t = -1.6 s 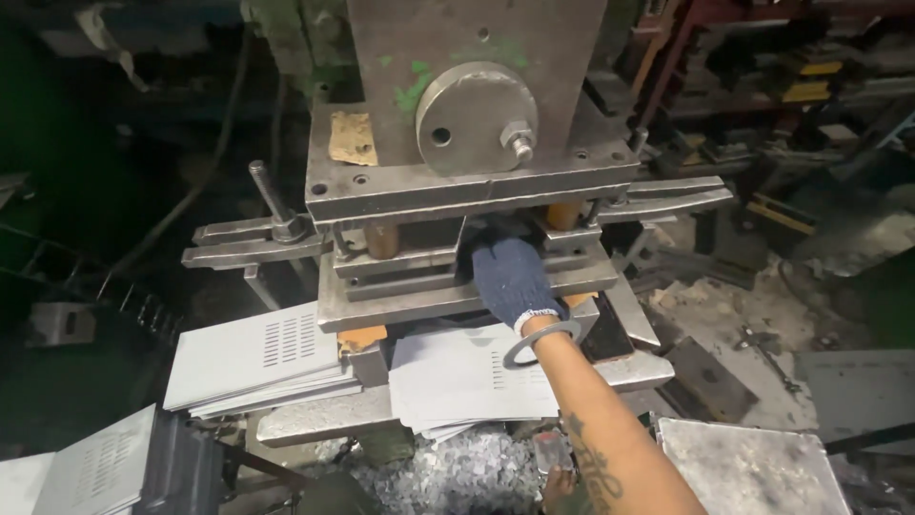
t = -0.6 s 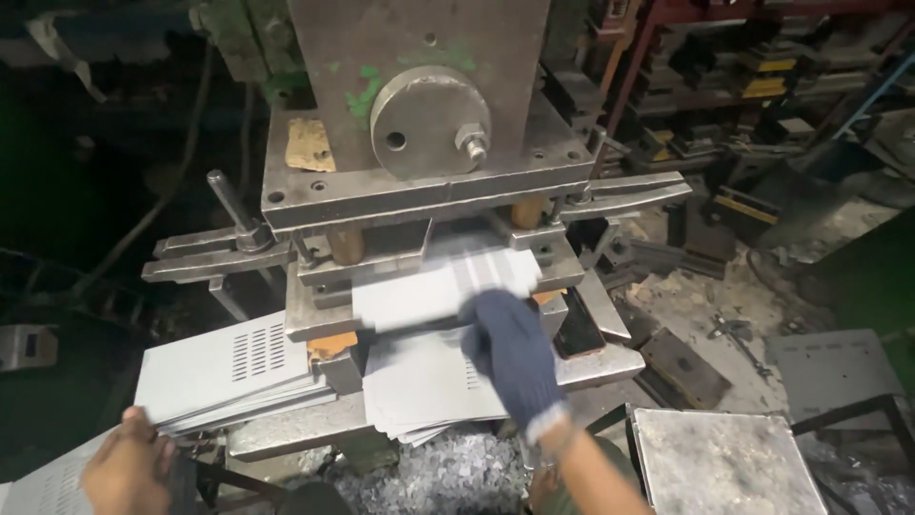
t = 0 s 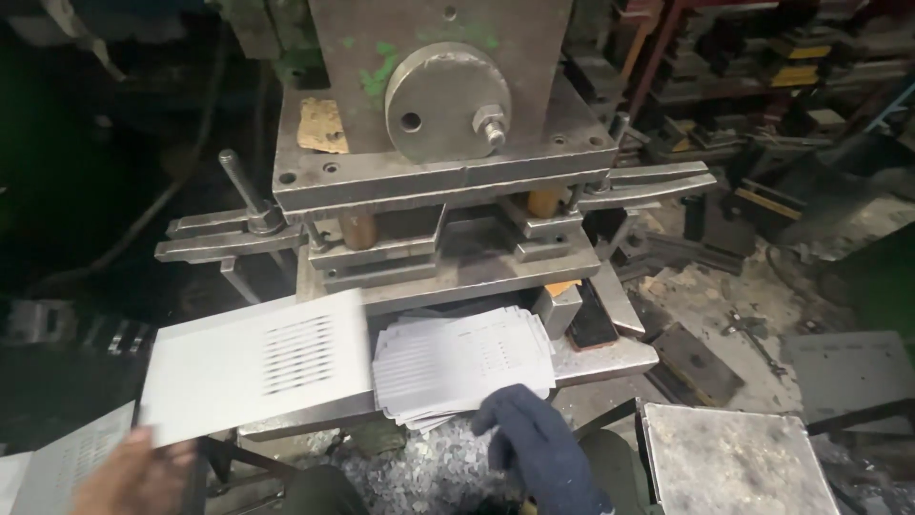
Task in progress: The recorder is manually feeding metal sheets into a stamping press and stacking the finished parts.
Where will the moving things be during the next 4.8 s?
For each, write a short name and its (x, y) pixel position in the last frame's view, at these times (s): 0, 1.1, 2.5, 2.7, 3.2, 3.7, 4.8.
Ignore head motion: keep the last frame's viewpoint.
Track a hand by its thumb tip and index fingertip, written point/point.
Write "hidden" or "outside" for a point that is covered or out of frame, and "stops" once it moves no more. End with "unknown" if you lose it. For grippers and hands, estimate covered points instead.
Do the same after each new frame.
grey slotted metal sheet: (257, 366) (462, 236) (451, 232) (452, 278) (459, 362) stops
grey slotted metal sheet: hidden (239, 348) (198, 373) (135, 418) (377, 350) (455, 233) (457, 239)
grey slotted metal sheet: hidden hidden (207, 355) (207, 355) (207, 355) (207, 355) (234, 354)
left hand: (148, 419)/(167, 422) (276, 422)/(291, 414) (105, 442)/(118, 444) (48, 470)/(65, 470) (257, 398)/(276, 388) (363, 344)/(386, 332) (145, 420)/(162, 423)
right hand: (501, 404)/(481, 425) (470, 240)/(479, 245) (473, 223)/(455, 237) (493, 304)/(474, 324) (505, 390)/(488, 408) (455, 231)/(462, 244) (462, 241)/(474, 256)

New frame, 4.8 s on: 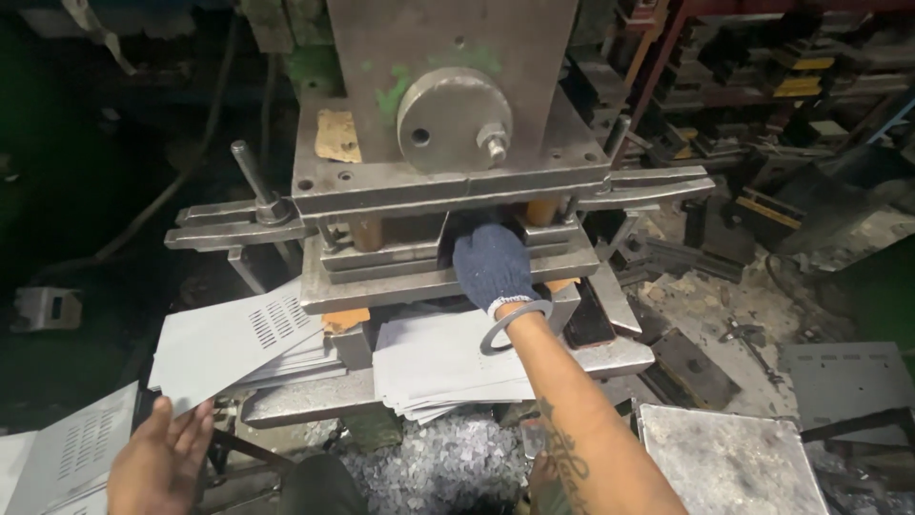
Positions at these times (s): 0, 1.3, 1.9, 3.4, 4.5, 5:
grey slotted metal sheet: (457, 236) (436, 366) (436, 366) (436, 366) hidden hidden
grey slotted metal sheet: (236, 345) (424, 306) (453, 228) (454, 222) (433, 367) (433, 367)
grey slotted metal sheet: hidden (229, 341) (229, 341) (210, 365) (437, 307) (458, 224)
left hand: (145, 409)/(161, 413) (323, 344)/(344, 344) (314, 405)/(340, 405) (136, 442)/(139, 449) (328, 349)/(354, 348) (353, 375)/(378, 367)
right hand: (462, 239)/(474, 255) (485, 373)/(467, 379) (461, 247)/(467, 244) (468, 242)/(472, 237) (497, 376)/(471, 399) (466, 238)/(473, 242)

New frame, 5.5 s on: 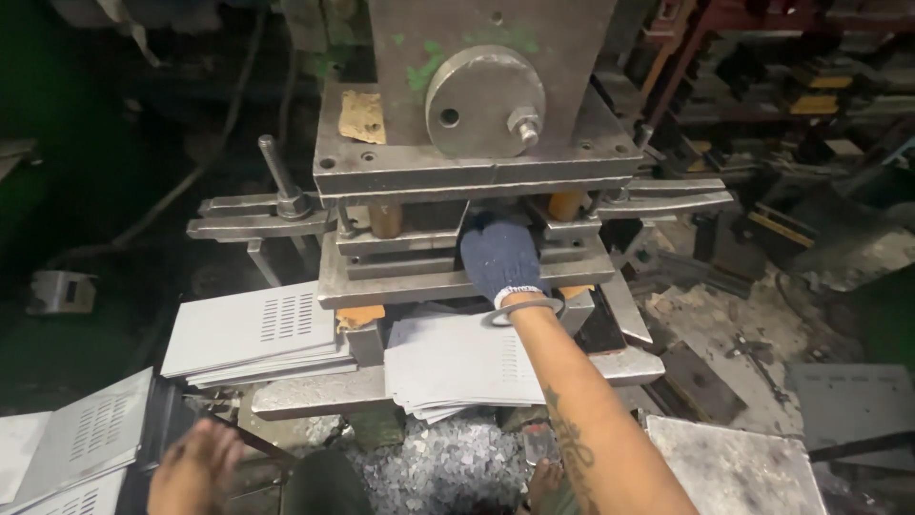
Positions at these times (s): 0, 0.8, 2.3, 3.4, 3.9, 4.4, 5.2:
grey slotted metal sheet: (479, 222) (479, 239) (463, 356) (463, 356) (463, 356) (463, 356) hidden
grey slotted metal sheet: (249, 328) (254, 336) (479, 271) (481, 230) (474, 237) (480, 224) (463, 356)
grey slotted metal sheet: hidden hidden (248, 352) (248, 352) (243, 357) (233, 381) (429, 302)
left hand: (202, 424)/(207, 427) (155, 397)/(156, 400) (394, 301)/(407, 300) (220, 470)/(249, 465) (163, 421)/(167, 428) (151, 436)/(161, 438) (319, 341)/(335, 334)
right hand: (472, 238)/(480, 248) (493, 243)/(493, 244) (513, 350)/(490, 381) (493, 246)/(498, 249) (488, 244)/(492, 243) (502, 226)/(483, 234) (512, 376)/(491, 386)

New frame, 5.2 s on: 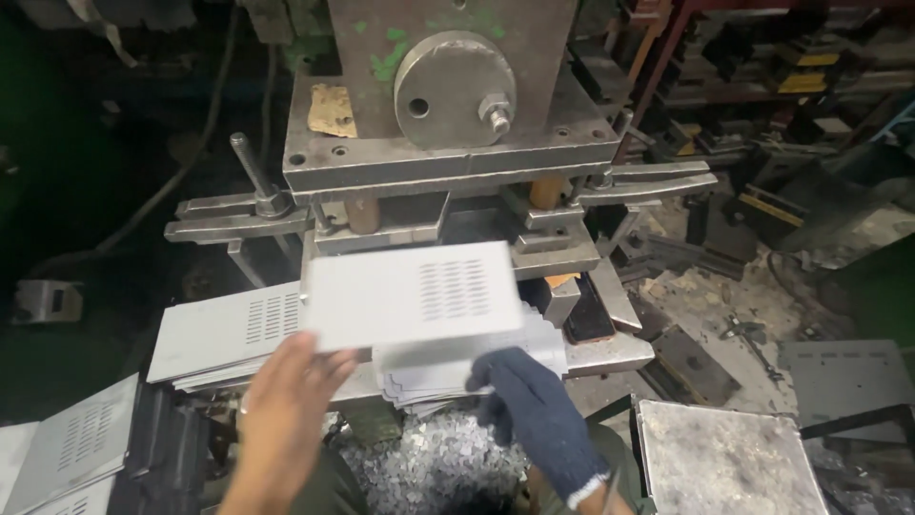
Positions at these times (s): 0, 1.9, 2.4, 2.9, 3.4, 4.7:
grey slotted metal sheet: (412, 296) (460, 216) (462, 216) (458, 229) (442, 347) (442, 347)
grey slotted metal sheet: (229, 330) (229, 330) (229, 330) (236, 328) (218, 344) (466, 252)
right hand: (496, 366)/(476, 377) (467, 239)/(472, 234) (472, 236)/(475, 230) (484, 241)/(483, 235) (489, 269)/(466, 273) (469, 307)/(450, 311)

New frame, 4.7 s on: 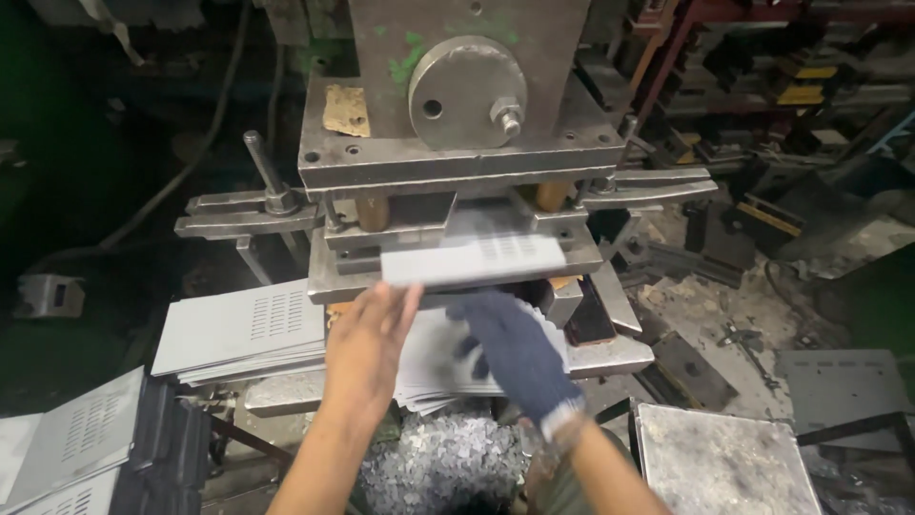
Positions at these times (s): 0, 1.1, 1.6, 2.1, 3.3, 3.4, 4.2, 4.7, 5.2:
grey slotted metal sheet: (472, 257) (465, 230) (465, 233) (462, 229) (472, 339) (476, 339) hidden hidden hidden
bunch of slotted metal sheets: hidden hidden hidden hidden (473, 359) (477, 359) (473, 382) (483, 431) (463, 439)
left hand: (381, 289)/(399, 291) (173, 373)/(159, 388) (181, 374)/(158, 375) (276, 445)/(260, 439) (472, 328)/(442, 317) (471, 331)/(442, 314) (450, 386)/(423, 372) (435, 423)/(413, 406) (451, 416)/(446, 398)
right hand: (473, 312)/(454, 316) (474, 247)/(477, 247) (472, 249)/(477, 247) (492, 230)/(470, 251) (505, 487)/(494, 459) (508, 462)/(491, 440) (504, 380)/(474, 360) (505, 429)/(485, 402) (484, 478)/(479, 438)

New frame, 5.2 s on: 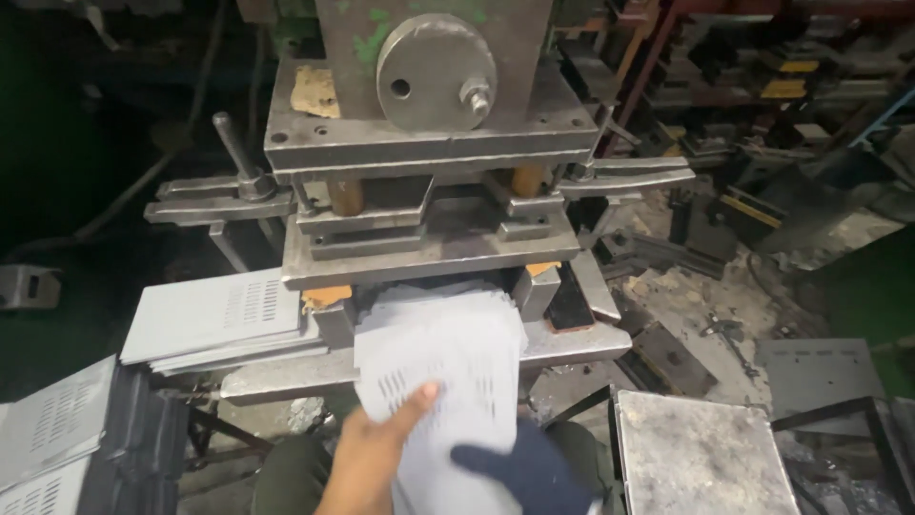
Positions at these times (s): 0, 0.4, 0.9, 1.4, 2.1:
bunch of slotted metal sheets: (443, 415) (419, 313) (433, 324) (448, 331) (461, 320)
left hand: (431, 392)/(428, 376) (386, 339)/(340, 301) (405, 354)/(363, 312) (400, 353)/(371, 311) (411, 344)/(366, 307)
right hand: (463, 452)/(460, 415) (461, 327)/(464, 280) (472, 338)/(458, 289) (498, 344)/(491, 302) (513, 341)/(545, 295)

